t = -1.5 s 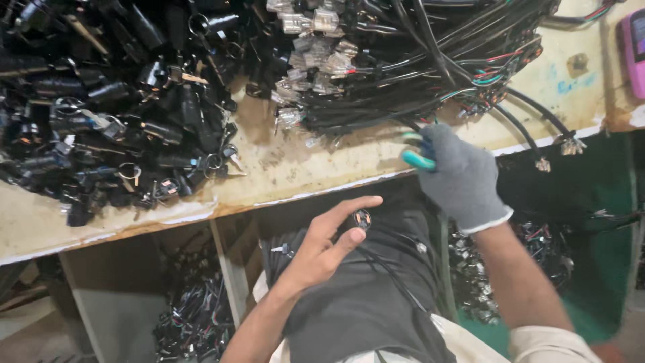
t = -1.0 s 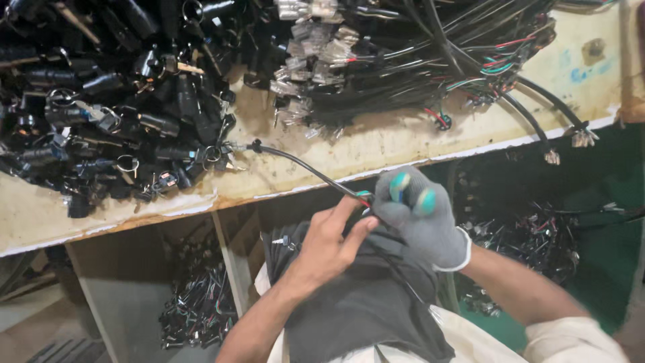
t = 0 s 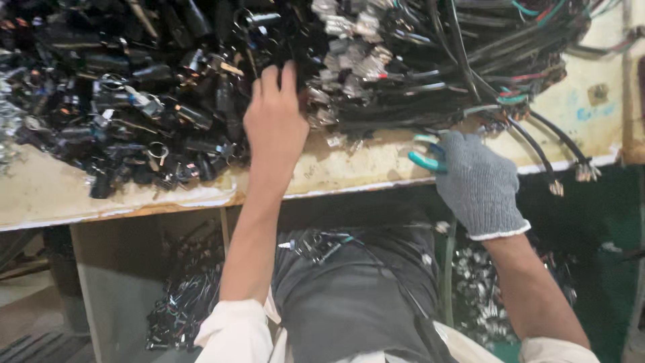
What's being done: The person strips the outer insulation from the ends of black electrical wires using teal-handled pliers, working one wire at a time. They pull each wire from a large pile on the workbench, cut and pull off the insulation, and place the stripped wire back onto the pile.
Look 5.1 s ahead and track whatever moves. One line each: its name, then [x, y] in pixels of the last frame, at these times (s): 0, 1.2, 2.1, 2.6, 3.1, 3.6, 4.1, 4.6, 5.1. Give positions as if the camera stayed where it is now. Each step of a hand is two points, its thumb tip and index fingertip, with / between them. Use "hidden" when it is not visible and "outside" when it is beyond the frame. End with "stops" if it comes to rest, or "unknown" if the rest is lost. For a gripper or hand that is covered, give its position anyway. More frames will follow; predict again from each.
teal-handled pliers: [427, 154] [508, 218] [428, 182] [431, 176] [399, 177] [452, 187] [488, 229] [486, 171] [413, 172]
black sleeved wire: hidden [310, 193] [395, 241] hidden hidden hidden hidden hidden hidden
black sleeved wire: hidden hidden [395, 107] [351, 146] [356, 150] [344, 146] [328, 176] [397, 240] hidden
black key switch cylinder: hidden hidden hidden hidden [288, 103] [368, 217] [369, 221] hidden hidden
black sleeved wire: hidden hidden hidden hidden [360, 162] [360, 162] [360, 162] [360, 162] [351, 131]
left hand: [302, 92]/[292, 61] [368, 235]/[375, 221] [422, 239]/[419, 231] [332, 184]/[336, 170] [287, 121]/[285, 95] [375, 228]/[382, 206] [379, 234]/[383, 213] [351, 267]/[387, 224] [243, 154]/[237, 132]
right hand: [445, 160]/[449, 146] [447, 213]/[436, 214] [429, 167]/[440, 144] [425, 170]/[426, 147] [408, 188]/[419, 170] [407, 190]/[410, 181] [428, 226]/[430, 220] [443, 167]/[451, 154] [418, 170]/[422, 159]

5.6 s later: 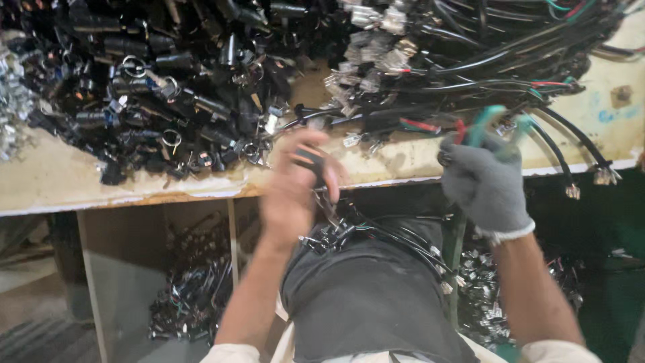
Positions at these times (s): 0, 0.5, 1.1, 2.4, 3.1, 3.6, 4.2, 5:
teal-handled pliers: [496, 133] [427, 202] [514, 218] [475, 158] [414, 218] [467, 162] [473, 160] [525, 155]
black sleeved wire: [403, 116] [329, 175] [337, 197] [400, 233] hidden hidden hidden hidden
black key switch cylinder: [310, 163] [365, 225] [361, 237] hidden hidden hidden hidden hidden
black sleeved wire: hidden hidden [378, 124] [378, 128] [354, 143] [352, 158] [402, 241] hidden
black key switch cylinder: hidden hidden hidden [308, 171] [365, 222] [360, 236] hidden hidden
black sleeved wire: hidden hidden hidden hidden hidden hidden [418, 131] [432, 120]
left hand: [296, 176]/[317, 141] [373, 226]/[376, 212] [370, 245]/[367, 224] [324, 181]/[312, 146] [375, 230]/[376, 206] [370, 250]/[367, 209] [344, 230]/[354, 207] [363, 219]/[342, 187]
right hand: [447, 158]/[443, 155] [392, 234]/[382, 219] [443, 230]/[446, 230] [421, 181]/[425, 174] [398, 212]/[402, 205] [426, 179]/[429, 177] [455, 158]/[480, 136] [464, 175]/[483, 154]

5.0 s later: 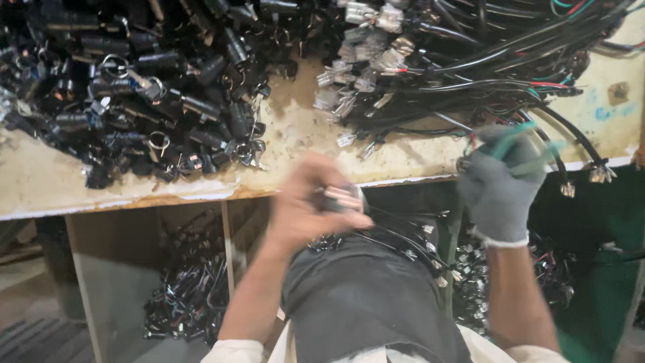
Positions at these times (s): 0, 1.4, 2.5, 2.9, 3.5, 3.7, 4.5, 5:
teal-handled pliers: [522, 151] [494, 199] [444, 148] [462, 157] [476, 155] [460, 160] [493, 133] [490, 209]
black sleeved wire: [428, 115] [333, 176] hidden hidden hidden hidden hidden hidden
black key switch cylinder: [333, 199] [366, 241] hidden hidden hidden hidden hidden hidden
black sleeved wire: hidden hidden hidden [422, 144] [421, 140] [407, 149] [403, 125] [336, 153]
left hand: [360, 219]/[338, 186] [383, 254]/[379, 229] [294, 99]/[294, 65] [313, 157]/[315, 140] [334, 132]/[335, 121] [255, 59]/[214, 28] [370, 234]/[376, 215] [382, 236]/[378, 207]
right hand: [461, 171]/[480, 150] [448, 212]/[455, 222] [452, 156]/[455, 140] [471, 158]/[468, 132] [479, 154]/[480, 133] [470, 159]/[460, 129] [441, 158]/[440, 146] [418, 215]/[425, 219]

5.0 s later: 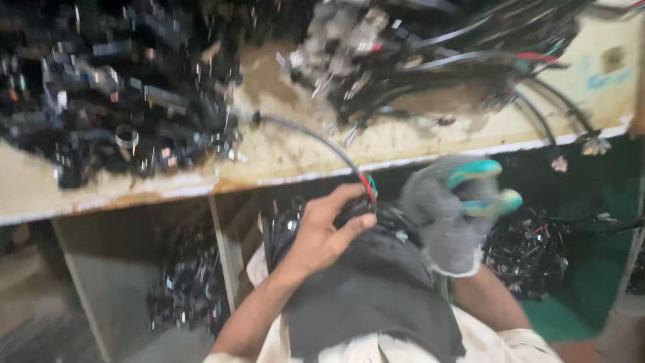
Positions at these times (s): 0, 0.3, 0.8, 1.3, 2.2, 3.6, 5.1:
teal-handled pliers: [480, 190] [421, 182] [478, 155] [409, 150] [447, 151] [449, 156] [381, 241]
black sleeved wire: [321, 138] [319, 145] [338, 153] hidden hidden hidden hidden
black sleeved wire: [388, 111] [388, 111] [388, 111] [388, 111] [372, 119] [341, 101] [267, 133]
black key switch cylinder: hidden hidden hidden hidden [296, 104] [331, 218] hidden
left hand: [372, 221]/[367, 192] [371, 226]/[367, 197] [366, 248]/[385, 200] [260, 45]/outside [322, 128]/[304, 101] [350, 229]/[340, 203] [329, 220]/[332, 206]
right hand: [406, 199]/[413, 202] [401, 196]/[406, 187] [431, 155]/[432, 139] [425, 147]/[429, 136] [419, 152]/[429, 150] [388, 166]/[401, 134] [370, 226]/[368, 197]

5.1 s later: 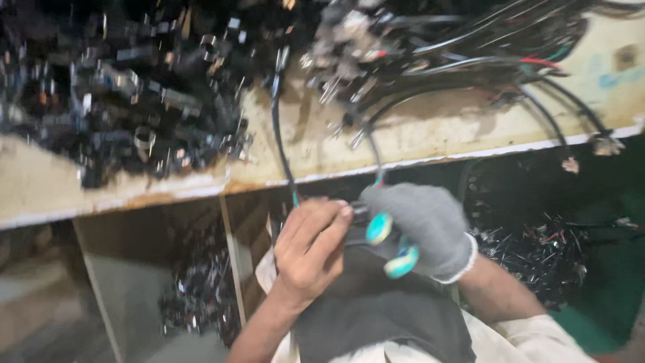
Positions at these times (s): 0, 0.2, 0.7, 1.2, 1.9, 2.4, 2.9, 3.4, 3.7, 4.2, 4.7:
teal-handled pliers: [391, 244] [409, 204] [549, 220] [384, 83] [453, 139] [493, 110] [425, 184] [517, 151] [450, 139] [519, 120] [480, 170]
black sleeved wire: [279, 136] [286, 140] [296, 150] [346, 182] hidden hidden hidden hidden hidden hidden hidden
black sleeved wire: [371, 141] [365, 135] [352, 152] [445, 191] hidden hidden hidden hidden hidden hidden hidden
black key switch cylinder: [355, 213] [355, 214] [359, 233] hidden hidden hidden hidden hidden hidden hidden hidden
black sleeved wire: hidden hidden hidden hidden [388, 104] [393, 98] [322, 145] [337, 180] [384, 216] hidden hidden
black key switch cylinder: hidden hidden hidden hidden hidden [321, 162] [366, 201] [380, 232] hidden hidden hidden
black sleeved wire: hidden hidden hidden hidden hidden [389, 103] [389, 103] [389, 103] [389, 103] [389, 115] [390, 127]
black key switch cylinder: hidden hidden hidden hidden hidden hidden hidden hidden hidden [315, 142] [387, 288]
left hand: [339, 222]/[342, 208] [349, 223]/[351, 207] [366, 243]/[371, 219] [454, 317]/[473, 263] [312, 164]/[321, 145] [315, 163]/[329, 135] [378, 204]/[381, 197] [401, 242]/[404, 209] [316, 167]/[305, 143] [327, 170]/[325, 139] [390, 306]/[411, 264]
right hand: [380, 229]/[378, 200] [375, 205]/[376, 185] [474, 210]/[467, 220] [363, 108]/[371, 96] [458, 126]/[471, 112] [454, 139]/[454, 122] [405, 190]/[405, 184] [474, 175]/[474, 181] [450, 133]/[461, 121] [451, 149]/[458, 128] [431, 188]/[437, 172]

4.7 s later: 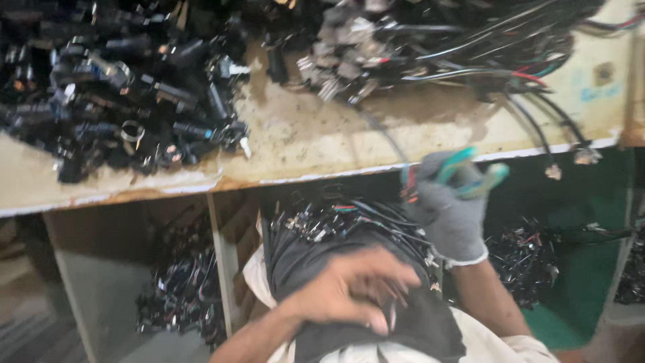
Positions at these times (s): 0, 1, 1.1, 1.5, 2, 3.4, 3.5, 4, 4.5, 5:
teal-handled pliers: [468, 176] [400, 195] [391, 232] [473, 207] [508, 163] [408, 200] [516, 208] [501, 136] [447, 229] [446, 144]
black sleeved wire: [383, 131] [361, 127] [360, 130] [348, 131] [355, 172] hidden hidden hidden hidden hidden
black key switch cylinder: [378, 290] [359, 208] [360, 213] [359, 215] [376, 241] hidden hidden hidden hidden hidden
black sleeved wire: hidden hidden hidden hidden hidden [313, 137] [311, 143] [393, 218] hidden hidden
pair of black sleeved wires: [539, 116] [539, 116] [539, 116] [539, 116] [539, 116] [539, 116] [539, 116] [539, 116] [408, 194] hidden
left hand: [381, 308]/[401, 266] [374, 222]/[372, 193] [377, 221]/[379, 193] [376, 221]/[377, 201] [370, 255]/[376, 202] [368, 215]/[370, 190] [366, 221]/[371, 196] [345, 246]/[355, 195] [432, 80]/[474, 42] [246, 135]/[239, 110]
right hand: [421, 193]/[427, 177] [385, 202]/[389, 186] [379, 212]/[383, 200] [408, 203]/[414, 198] [521, 167]/[516, 150] [386, 207]/[392, 195] [416, 214]/[417, 198] [488, 139]/[509, 133] [395, 213]/[404, 210] [433, 144]/[437, 111]

